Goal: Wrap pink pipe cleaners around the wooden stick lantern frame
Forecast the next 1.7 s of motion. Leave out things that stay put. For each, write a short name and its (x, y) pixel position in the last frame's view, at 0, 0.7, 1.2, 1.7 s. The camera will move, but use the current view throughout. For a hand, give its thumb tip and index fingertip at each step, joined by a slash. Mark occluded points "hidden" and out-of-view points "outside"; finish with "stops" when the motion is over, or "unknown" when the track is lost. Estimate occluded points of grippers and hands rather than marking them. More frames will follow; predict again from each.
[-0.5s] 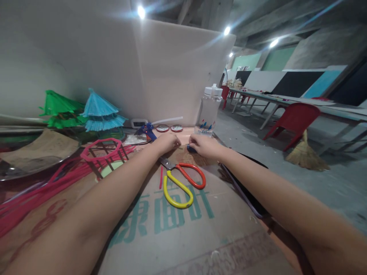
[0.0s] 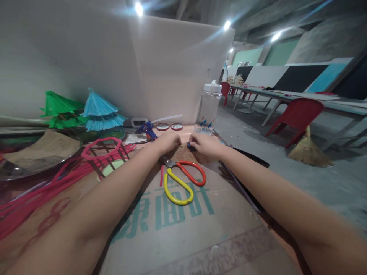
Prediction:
long blue-handled cutters: (194, 148) (223, 146) (202, 148) (202, 148)
right hand: (192, 143)/(190, 144) (191, 144)/(190, 145) (198, 134)/(196, 135) (189, 135)/(190, 136)

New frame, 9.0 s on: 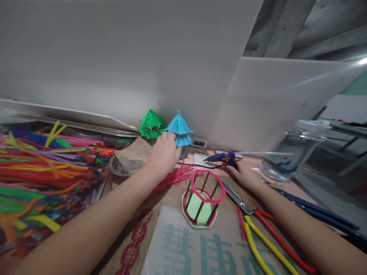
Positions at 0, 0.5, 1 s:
light blue pipe cleaner pagoda: (179, 131) (184, 134) (185, 137)
left hand: (177, 147)/(174, 140) (193, 129)/(181, 117) (190, 128)/(185, 120)

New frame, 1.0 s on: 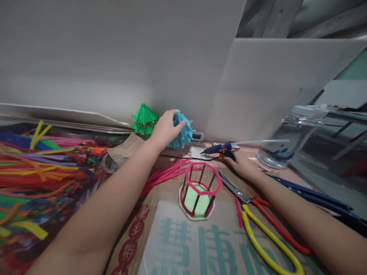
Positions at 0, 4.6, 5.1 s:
right hand: (224, 156)/(223, 154) (173, 140)/(170, 147) (152, 151)/(149, 151)

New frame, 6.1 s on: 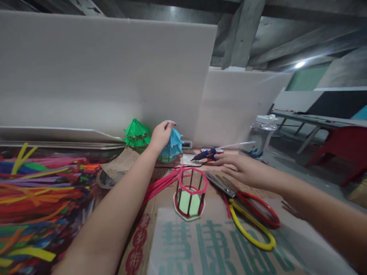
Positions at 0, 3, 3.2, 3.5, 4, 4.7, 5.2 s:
long pink pipe cleaner: hidden (157, 142) (164, 144) (163, 152) (161, 164) (160, 165) (138, 139)
left hand: (173, 123)/(176, 126) (133, 167)/(131, 166) (135, 169)/(132, 165) unknown

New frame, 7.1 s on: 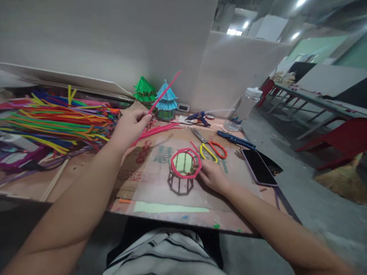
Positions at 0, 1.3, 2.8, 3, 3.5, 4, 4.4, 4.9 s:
pink octagonal stick lantern frame: (185, 163) (184, 158) (184, 158) (184, 158) (185, 159) (183, 149) (183, 153) (183, 152)
long pink pipe cleaner: (161, 97) (195, 116) (201, 141) (198, 132) (219, 139) (224, 141) (212, 144) (209, 146)
left hand: (150, 117)/(152, 119) (172, 126)/(172, 127) (183, 134)/(180, 140) (175, 133)/(180, 132) (180, 153)/(178, 155) (177, 150)/(176, 151) (177, 149)/(177, 151) (178, 135)/(173, 142)
right hand: (195, 168)/(192, 169) (202, 161)/(204, 165) (189, 136)/(183, 136) (199, 132)/(197, 134) (204, 131)/(205, 133) (199, 136)/(195, 139) (192, 141)/(188, 143) (191, 142)/(185, 143)

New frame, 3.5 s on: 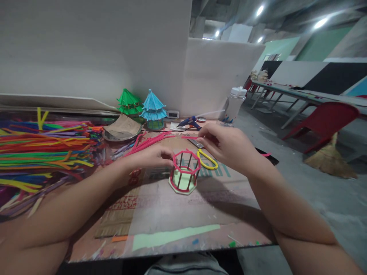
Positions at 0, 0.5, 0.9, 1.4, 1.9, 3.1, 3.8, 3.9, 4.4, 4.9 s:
pink octagonal stick lantern frame: (185, 172) (181, 160) stops
long pink pipe cleaner: (218, 145) (224, 146) (211, 150) (208, 152) (208, 153) (206, 153) (205, 148) (202, 149) (193, 155) (206, 163)
left hand: (178, 165)/(177, 167) (174, 162)/(173, 163) (174, 161)/(175, 162) (173, 146)/(169, 153) (176, 149)/(167, 160) (176, 153)/(169, 162) (173, 151)/(169, 157) stops
right hand: (201, 139)/(202, 141) (195, 144)/(193, 148) (189, 150)/(185, 153) (188, 151)/(182, 153) (188, 150)/(183, 152) (187, 152)/(181, 155) (201, 146)/(197, 149) (202, 147)/(199, 152) (197, 153)/(195, 156) (199, 157)/(201, 162)

